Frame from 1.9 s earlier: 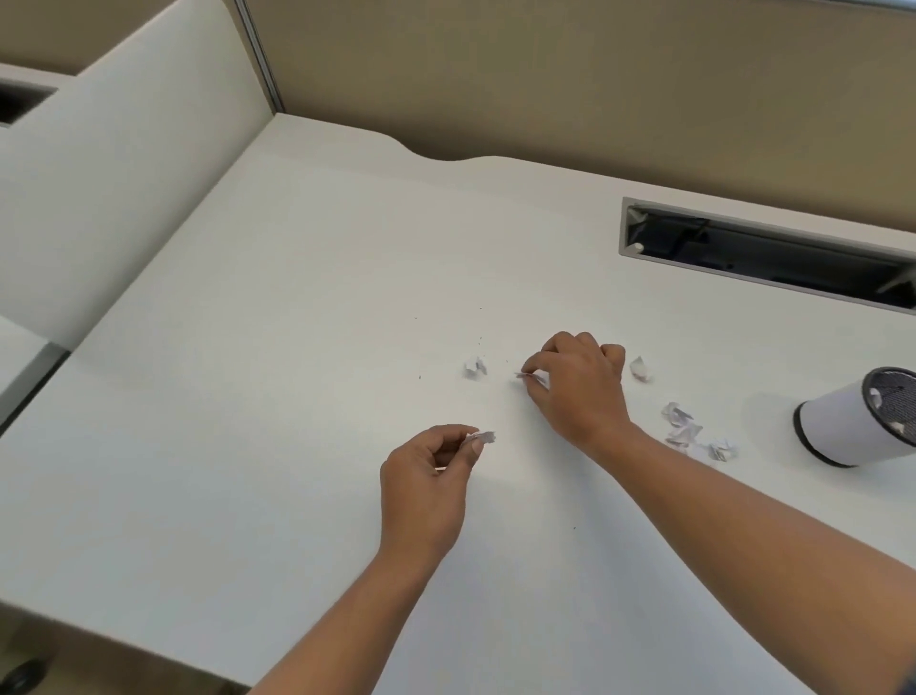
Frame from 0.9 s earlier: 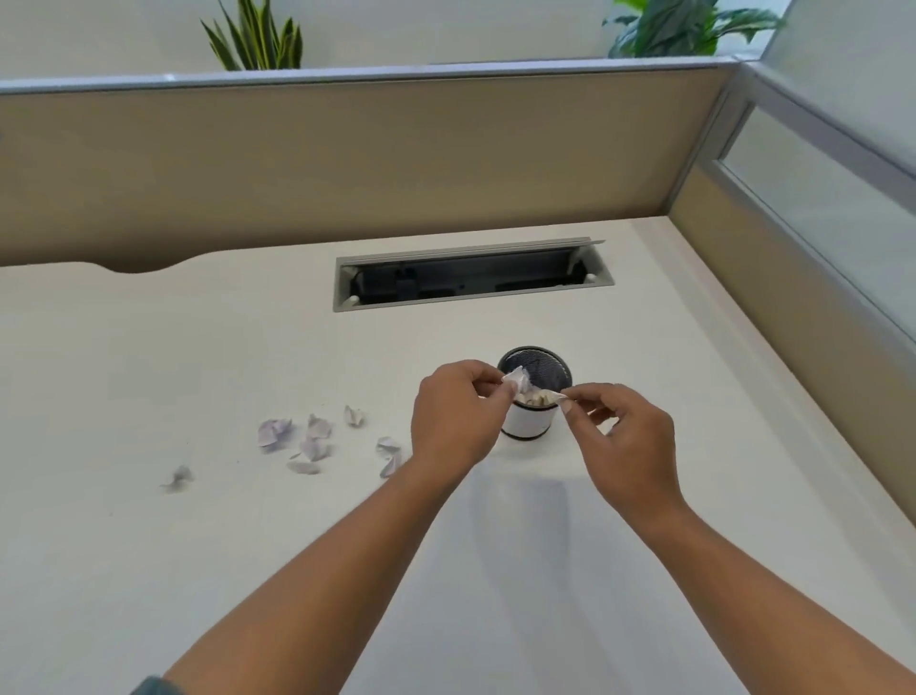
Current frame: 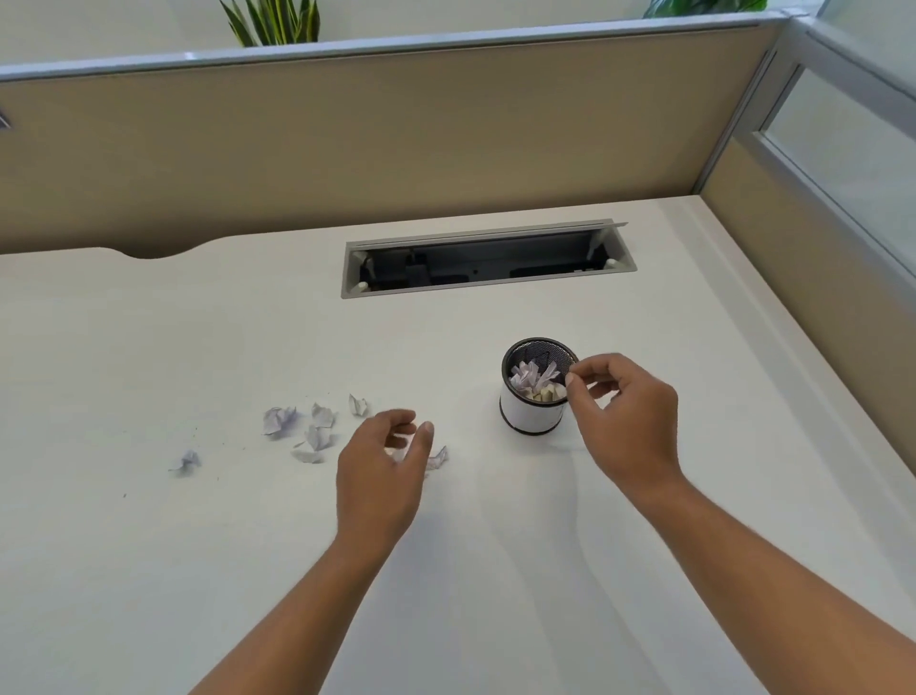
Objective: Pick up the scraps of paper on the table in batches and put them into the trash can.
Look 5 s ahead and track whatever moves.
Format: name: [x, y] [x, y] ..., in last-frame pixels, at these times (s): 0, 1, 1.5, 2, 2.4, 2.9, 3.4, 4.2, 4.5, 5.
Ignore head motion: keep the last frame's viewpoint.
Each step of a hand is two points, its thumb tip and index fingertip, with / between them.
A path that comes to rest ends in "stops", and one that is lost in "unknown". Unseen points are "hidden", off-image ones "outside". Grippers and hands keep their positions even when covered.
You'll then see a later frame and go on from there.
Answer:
small crumpled paper scrap: [188, 463] [188, 463] [194, 456] [232, 508] [272, 563] [353, 510] [518, 385] hidden hidden hidden
crumpled white paper scrap: [438, 459] [438, 459] [438, 459] [438, 459] [437, 455] [474, 481] [522, 502] [556, 363] [541, 365] [541, 365]
left hand: [424, 423]/[415, 414] [199, 510]/[185, 497] [204, 451]/[191, 455] [227, 513]/[233, 514] [262, 561]/[266, 556] [348, 510]/[351, 506] [510, 380]/[510, 381] [422, 435]/[419, 434] [343, 494]/[333, 480] [305, 543]/[276, 507]
right hand: [572, 379]/[572, 378] [445, 525]/[466, 478] [446, 527]/[463, 477] [451, 498]/[463, 461] [431, 465]/[421, 445] [468, 486]/[461, 481] [534, 505]/[528, 504] [561, 384]/[558, 363] [558, 433]/[555, 425] [449, 530]/[457, 485]

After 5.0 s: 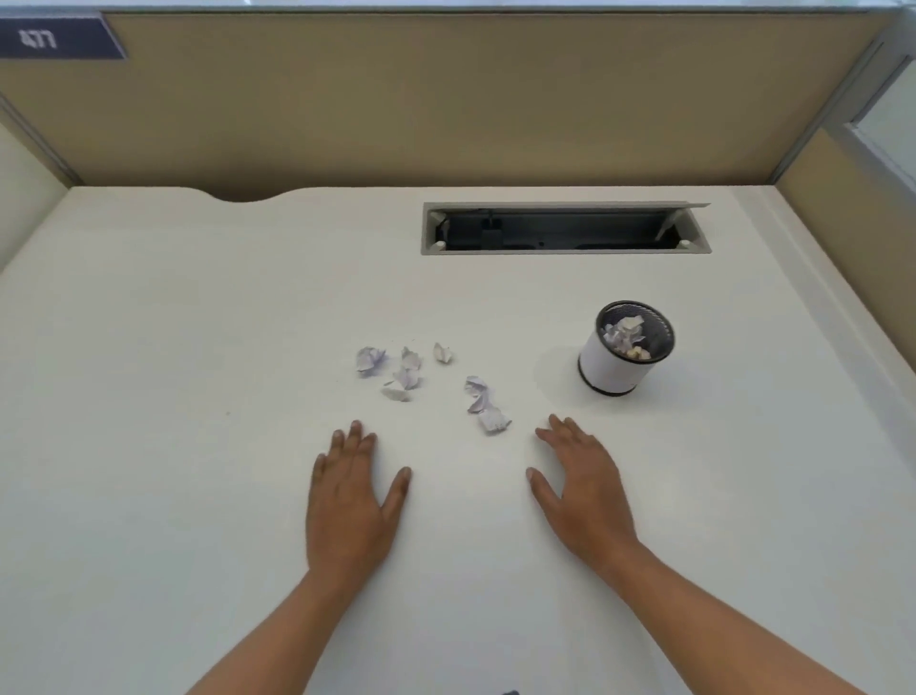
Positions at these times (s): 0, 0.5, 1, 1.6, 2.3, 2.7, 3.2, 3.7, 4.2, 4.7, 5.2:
crumpled white paper scrap: [492, 421] [494, 421] [504, 429] [620, 414] [677, 315] [651, 333] hidden hidden hidden hidden hidden
small crumpled paper scrap: [478, 403] [478, 403] [478, 401] [533, 387] [620, 337] [625, 339] hidden hidden hidden hidden hidden
small crumpled paper scrap: [475, 385] [475, 385] [475, 385] [475, 385] [475, 385] [475, 385] [475, 385] [475, 385] [475, 385] [475, 386] [532, 394]
flat crumpled paper scrap: [395, 391] [395, 391] [395, 391] [395, 391] [395, 391] [395, 391] [395, 391] [389, 391] [398, 403] [394, 414] [469, 359]
left hand: [402, 469]/[368, 438] [397, 472]/[365, 437] [465, 406]/[463, 395] [534, 380]/[536, 389] [628, 333]/[617, 351] [540, 385]/[537, 388] [375, 458]/[350, 432] [379, 399]/[371, 382] [389, 396]/[384, 407] [388, 409]/[383, 427] [467, 357]/[460, 370]
right hand: [532, 472]/[538, 433] [487, 436]/[498, 406] [513, 435]/[518, 441] [630, 426]/[634, 428] [681, 322]/[688, 328] [684, 350]/[684, 348] [529, 459]/[526, 429] [513, 458]/[515, 426] [512, 448]/[515, 422] [461, 390]/[461, 369] [523, 398]/[509, 387]

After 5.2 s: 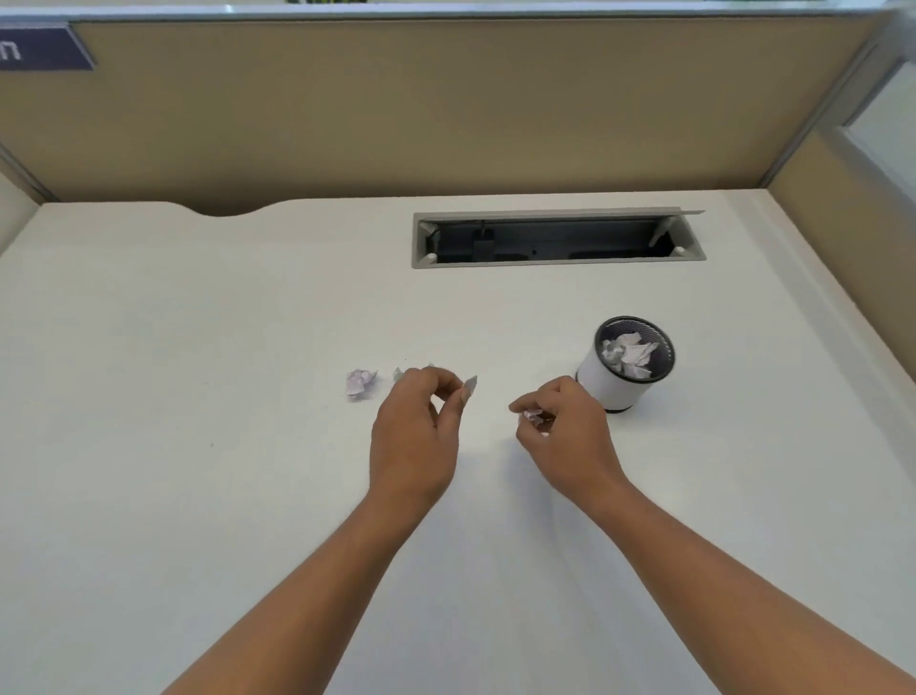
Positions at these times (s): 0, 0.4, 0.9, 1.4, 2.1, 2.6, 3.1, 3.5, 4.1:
small crumpled paper scrap: [534, 416] [653, 399] [670, 363] [647, 369] hidden hidden hidden hidden hidden
flat crumpled paper scrap: [469, 385] [623, 352] [641, 338] hidden hidden hidden hidden hidden hidden
purplish crumpled paper ball: [361, 383] [361, 383] [361, 383] [361, 383] [361, 383] [361, 384] [364, 383] [344, 423] [322, 466]
left hand: [467, 383]/[460, 398] [615, 344]/[612, 352] [580, 333]/[586, 335] [407, 441]/[403, 429] [364, 505]/[338, 477] [352, 400]/[340, 379] [352, 385]/[352, 376] [346, 432]/[328, 433] [325, 474]/[315, 488]
right hand: [525, 420]/[510, 410] [652, 395]/[659, 388] [671, 363]/[676, 354] [607, 423]/[604, 405] [502, 490]/[510, 446] [498, 495]/[507, 450] [497, 492]/[510, 453] [500, 465]/[503, 443] [443, 382]/[433, 371]

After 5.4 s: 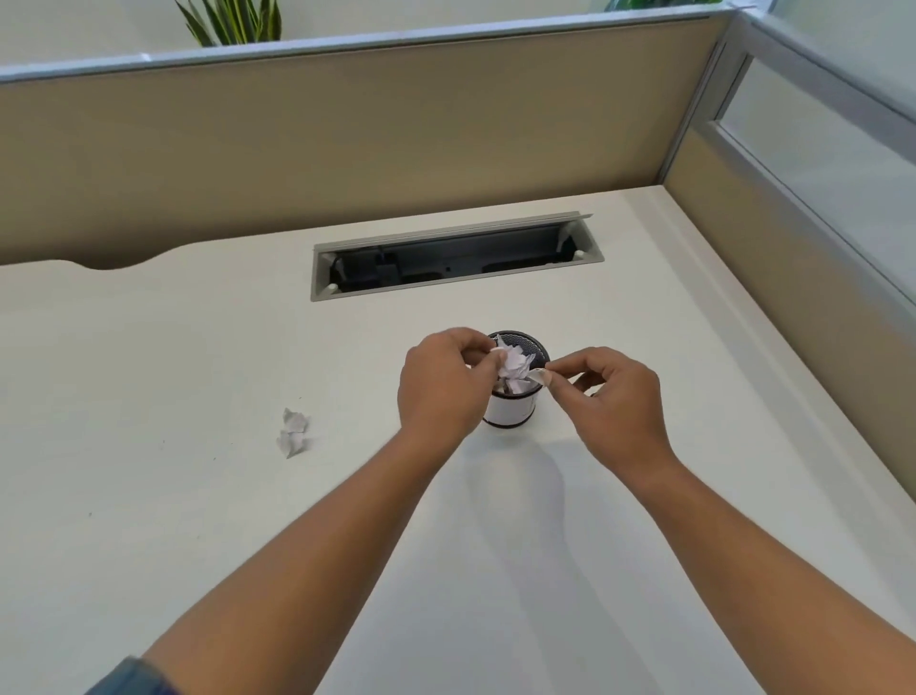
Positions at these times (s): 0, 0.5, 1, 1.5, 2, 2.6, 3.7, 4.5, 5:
crumpled white paper scrap: [292, 443] [292, 443] [292, 443] [292, 443] [292, 443] [280, 445] [269, 483] [488, 376] [501, 382]
small crumpled paper scrap: [295, 421] [295, 421] [295, 421] [295, 421] [295, 421] [295, 421] [315, 429] [506, 419] [542, 390]
left hand: [497, 348]/[496, 348] [487, 354]/[484, 352] [382, 454]/[376, 446] [250, 539]/[229, 508] [242, 530]/[228, 505] [284, 444]/[269, 439] [265, 481]/[259, 477] [488, 366]/[488, 370] [451, 387]/[441, 388]
right hand: [542, 373]/[546, 372] [551, 362]/[538, 351] [524, 430]/[511, 420] [407, 533]/[396, 497] [376, 536]/[388, 484] [379, 533]/[387, 486] [308, 432]/[305, 427] [503, 424]/[496, 414] [542, 395]/[549, 389]

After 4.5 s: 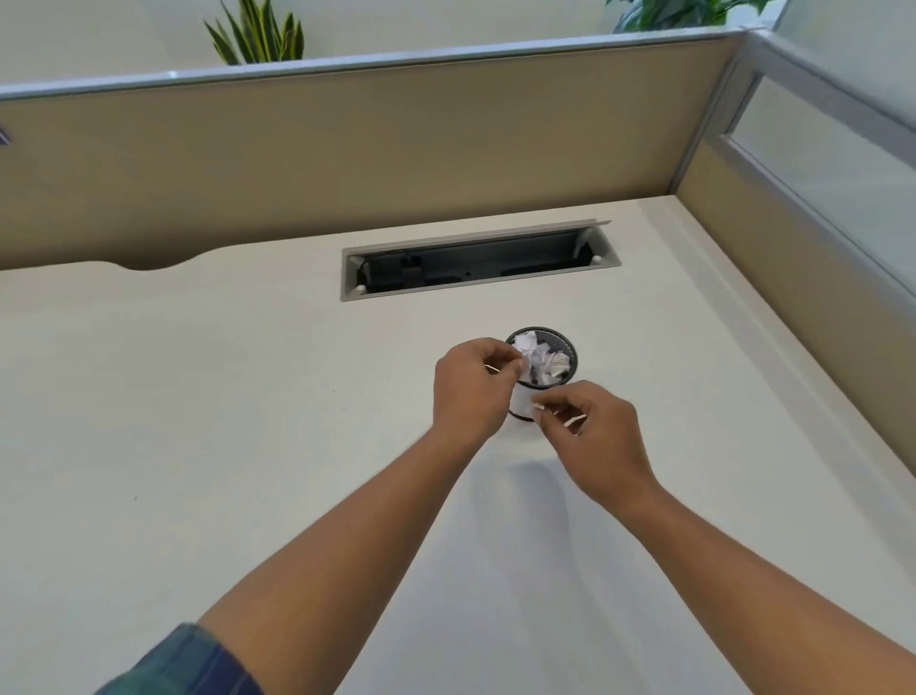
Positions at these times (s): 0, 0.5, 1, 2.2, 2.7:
small crumpled paper scrap: [540, 407] [573, 380] [563, 344] hidden hidden
left hand: [521, 357]/[521, 361] [486, 378]/[476, 378] [378, 494]/[360, 481] [380, 502]/[362, 486] [291, 545]/[274, 502]
right hand: [537, 412]/[531, 401] [573, 385]/[581, 378] [569, 339]/[561, 337] [474, 514]/[453, 498] [399, 570]/[406, 520]

